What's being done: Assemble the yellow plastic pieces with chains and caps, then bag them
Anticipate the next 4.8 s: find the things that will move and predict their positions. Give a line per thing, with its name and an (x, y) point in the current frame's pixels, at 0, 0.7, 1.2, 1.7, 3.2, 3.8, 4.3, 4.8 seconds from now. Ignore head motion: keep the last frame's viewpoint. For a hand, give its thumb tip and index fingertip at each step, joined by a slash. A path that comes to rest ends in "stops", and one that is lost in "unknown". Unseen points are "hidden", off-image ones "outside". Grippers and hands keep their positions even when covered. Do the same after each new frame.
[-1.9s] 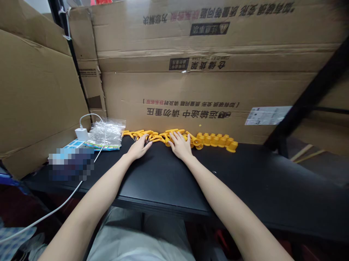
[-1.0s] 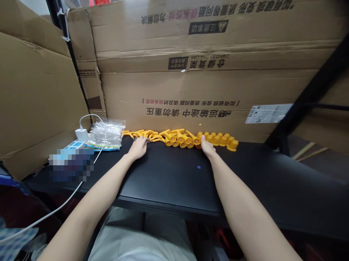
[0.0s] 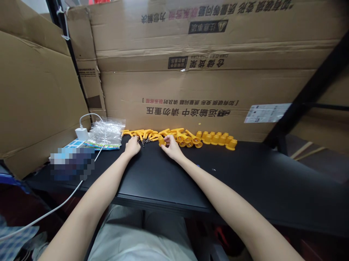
yellow plastic cap: (162, 142) (156, 145) (156, 144) (156, 144) (156, 143) stops
yellow handle with metal spiral: hidden hidden (137, 129) hidden (141, 143) stops
left hand: (136, 142)/(139, 138) (136, 140)/(141, 136) (134, 128)/(136, 128) unknown
right hand: (161, 144)/(162, 139) (154, 148)/(154, 143) (155, 148)/(154, 144) (154, 148)/(154, 145) (158, 147)/(157, 142) (156, 146)/(160, 142) (160, 136)/(164, 148) (159, 139)/(159, 144)

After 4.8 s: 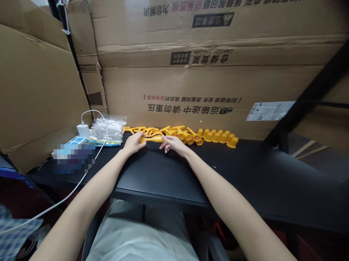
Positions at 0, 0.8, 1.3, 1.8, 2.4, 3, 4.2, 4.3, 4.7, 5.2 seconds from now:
yellow plastic cap: (159, 138) (158, 138) (158, 138) (158, 137) (183, 124) hidden hidden hidden hidden hidden
yellow handle with metal spiral: (145, 139) (144, 139) (144, 139) (144, 139) (173, 115) hidden hidden hidden hidden hidden
left hand: (144, 142)/(146, 138) (147, 141)/(145, 137) (147, 141)/(145, 137) (147, 140)/(145, 137) (147, 142)/(147, 138) (146, 143)/(147, 143) (111, 132)/(98, 128) (114, 131)/(102, 126) (144, 140)/(145, 136) (143, 131)/(142, 130)
right hand: (160, 136)/(160, 141) (161, 137)/(160, 136) (161, 137)/(160, 138) (161, 135)/(161, 139) (179, 125)/(185, 123) (176, 134)/(176, 127) (177, 135)/(179, 126) (178, 134)/(180, 126) (179, 135)/(180, 127) (192, 130)/(193, 124)

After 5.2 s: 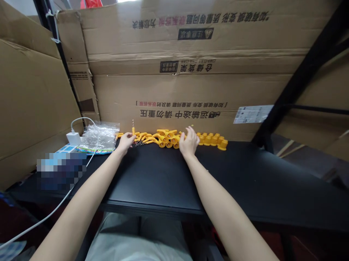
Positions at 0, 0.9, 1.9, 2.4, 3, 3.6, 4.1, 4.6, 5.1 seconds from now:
yellow plastic cap: (222, 145) (225, 143) (160, 144) (159, 144) (159, 143) (154, 142) (154, 144) (157, 144) (159, 144)
yellow handle with metal spiral: (133, 133) (132, 142) (135, 143) (136, 143) (136, 142) (139, 144) stops
left hand: (136, 137)/(135, 136) (135, 143)/(135, 142) (135, 145)/(136, 141) (136, 145)/(137, 142) (136, 144)/(137, 140) (140, 146)/(142, 142) (139, 147)/(141, 143) (141, 147)/(143, 143) (142, 147)/(144, 143)
right hand: (184, 135)/(185, 128) (216, 145)/(218, 144) (163, 148)/(161, 142) (162, 147)/(159, 141) (162, 147)/(160, 141) (158, 144)/(156, 137) (156, 144)/(157, 142) (161, 136)/(160, 149) (161, 136)/(159, 147)

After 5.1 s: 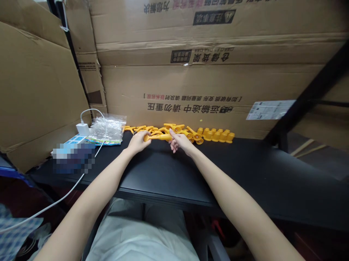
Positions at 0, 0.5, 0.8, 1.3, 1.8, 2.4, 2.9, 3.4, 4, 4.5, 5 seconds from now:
yellow plastic cap: (166, 137) (162, 135) (163, 135) (162, 136) (162, 137) (163, 137) (161, 137) (163, 137) (165, 135) (183, 127) (180, 129)
yellow handle with metal spiral: (148, 138) (147, 137) (146, 137) (146, 137) (146, 138) (146, 138) (146, 138) (147, 138) (148, 136) (176, 121) (176, 124)
right hand: (169, 129)/(166, 141) (167, 137)/(164, 129) (166, 136)/(164, 131) (167, 136)/(164, 132) (166, 135)/(164, 137) (165, 133)/(165, 139) (164, 134)/(165, 139) (166, 132)/(163, 137) (168, 132)/(168, 133) (182, 132)/(181, 127) (183, 134)/(181, 127)

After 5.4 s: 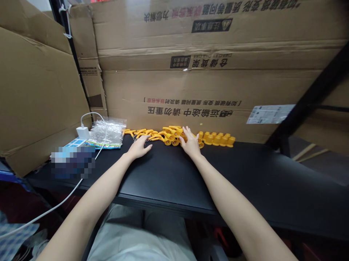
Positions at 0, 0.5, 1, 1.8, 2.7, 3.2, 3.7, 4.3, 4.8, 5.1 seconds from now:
yellow plastic cap: hidden hidden hidden (185, 124) (158, 146) (158, 146) (158, 146) (164, 147) stops
yellow handle with metal spiral: hidden hidden hidden hidden hidden (139, 126) (142, 143) stops
left hand: (151, 146)/(152, 137) (151, 146)/(152, 138) (151, 147)/(152, 147) (149, 149)/(150, 150) (140, 137)/(142, 133) (141, 133)/(141, 129) (142, 132)/(142, 133) (145, 149)/(145, 147) (144, 148)/(143, 147) (143, 148)/(141, 146)
right hand: (180, 137)/(181, 127) (208, 136)/(208, 131) (206, 141)/(203, 139) (181, 128)/(186, 125) (156, 150)/(156, 146) (155, 150)/(156, 146) (155, 150)/(155, 146) (166, 150)/(163, 146) (168, 151)/(166, 147) (168, 150)/(167, 145)

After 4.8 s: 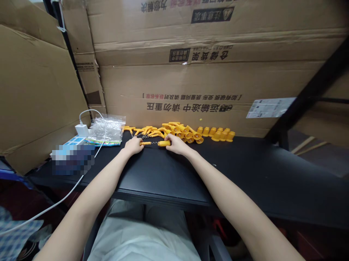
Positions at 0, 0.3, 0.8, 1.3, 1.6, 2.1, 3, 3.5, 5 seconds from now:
yellow plastic cap: (164, 144) (165, 142) (161, 140) (162, 138) (162, 139) (162, 138) (163, 139) (162, 138) (160, 136)
left hand: (143, 145)/(142, 144) (142, 144)/(141, 143) (144, 144)/(146, 140) (145, 142)/(146, 139) (145, 142)/(146, 139) (145, 142)/(146, 139) (146, 142)/(147, 137) stops
right hand: (168, 147)/(165, 142) (167, 146)/(166, 141) (162, 143)/(160, 140) (163, 140)/(162, 137) (163, 140)/(161, 137) (162, 139)/(161, 136) (165, 131)/(165, 142) (165, 134)/(165, 141) (165, 138)/(161, 132)

